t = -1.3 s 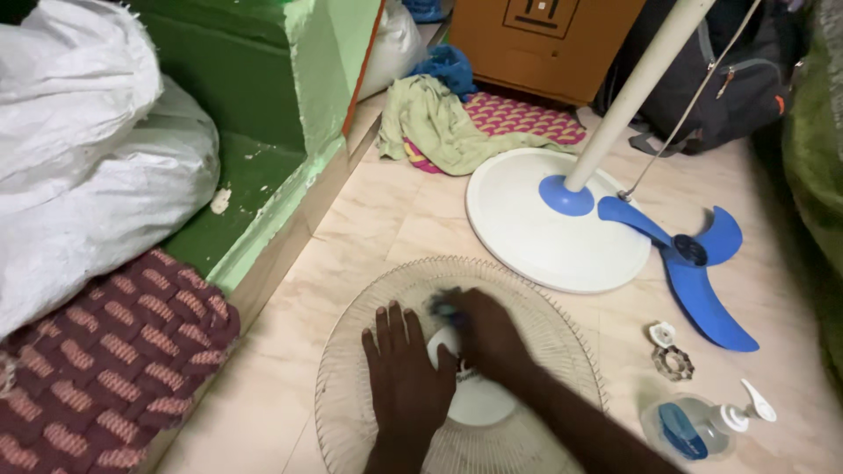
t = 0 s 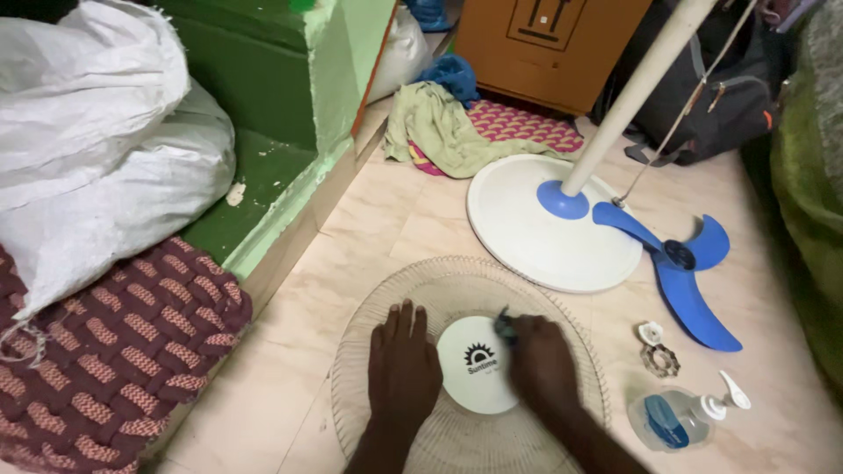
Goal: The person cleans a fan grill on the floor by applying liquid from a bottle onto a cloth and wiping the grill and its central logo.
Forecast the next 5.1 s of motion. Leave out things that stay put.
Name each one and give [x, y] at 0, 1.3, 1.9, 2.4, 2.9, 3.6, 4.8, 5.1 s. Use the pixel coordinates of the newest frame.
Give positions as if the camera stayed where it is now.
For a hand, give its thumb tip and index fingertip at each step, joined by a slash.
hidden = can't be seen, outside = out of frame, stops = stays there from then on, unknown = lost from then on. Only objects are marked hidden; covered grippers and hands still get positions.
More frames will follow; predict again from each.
blue-green cleaning cloth: [506, 327] [492, 393] [493, 380] [492, 389] [475, 347] [509, 288] [508, 291] [355, 285]
round wire fan grill with white logo disc: [479, 365] [439, 363] [438, 372] [442, 370] [444, 371] [449, 370] stops
left hand: [427, 343]/[417, 309] [416, 331]/[390, 297] [423, 337]/[395, 300] [431, 334]/[401, 298] [434, 335]/[404, 299] [435, 333]/[392, 300] [439, 333]/[389, 299] [440, 342]/[400, 301]
right hand: [510, 346]/[499, 326] [506, 421]/[493, 379] [508, 397]/[491, 357] [513, 400]/[492, 364] [484, 361]/[474, 334] [499, 302]/[492, 279] [501, 302]/[489, 281] [385, 287]/[371, 278]

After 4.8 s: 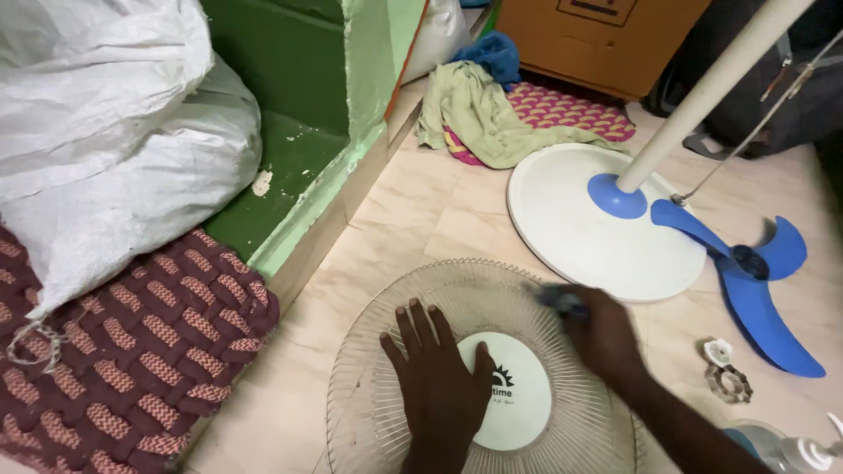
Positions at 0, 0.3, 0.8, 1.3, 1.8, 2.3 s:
blue-green cleaning cloth: [558, 300] [390, 286] [504, 279] [558, 284] [578, 355] [563, 364]
round wire fan grill with white logo disc: [497, 391] [498, 390] [495, 390] [496, 384] [494, 387] [489, 339]
left hand: [483, 346]/[429, 306] [483, 355]/[440, 308] [484, 345]/[432, 304] [481, 341]/[423, 303] [482, 344]/[425, 305] [454, 385]/[406, 323]
right hand: [550, 313]/[538, 289] [421, 290]/[406, 279] [504, 288]/[497, 274] [560, 302]/[556, 283] [585, 380]/[584, 355] [577, 418]/[558, 366]

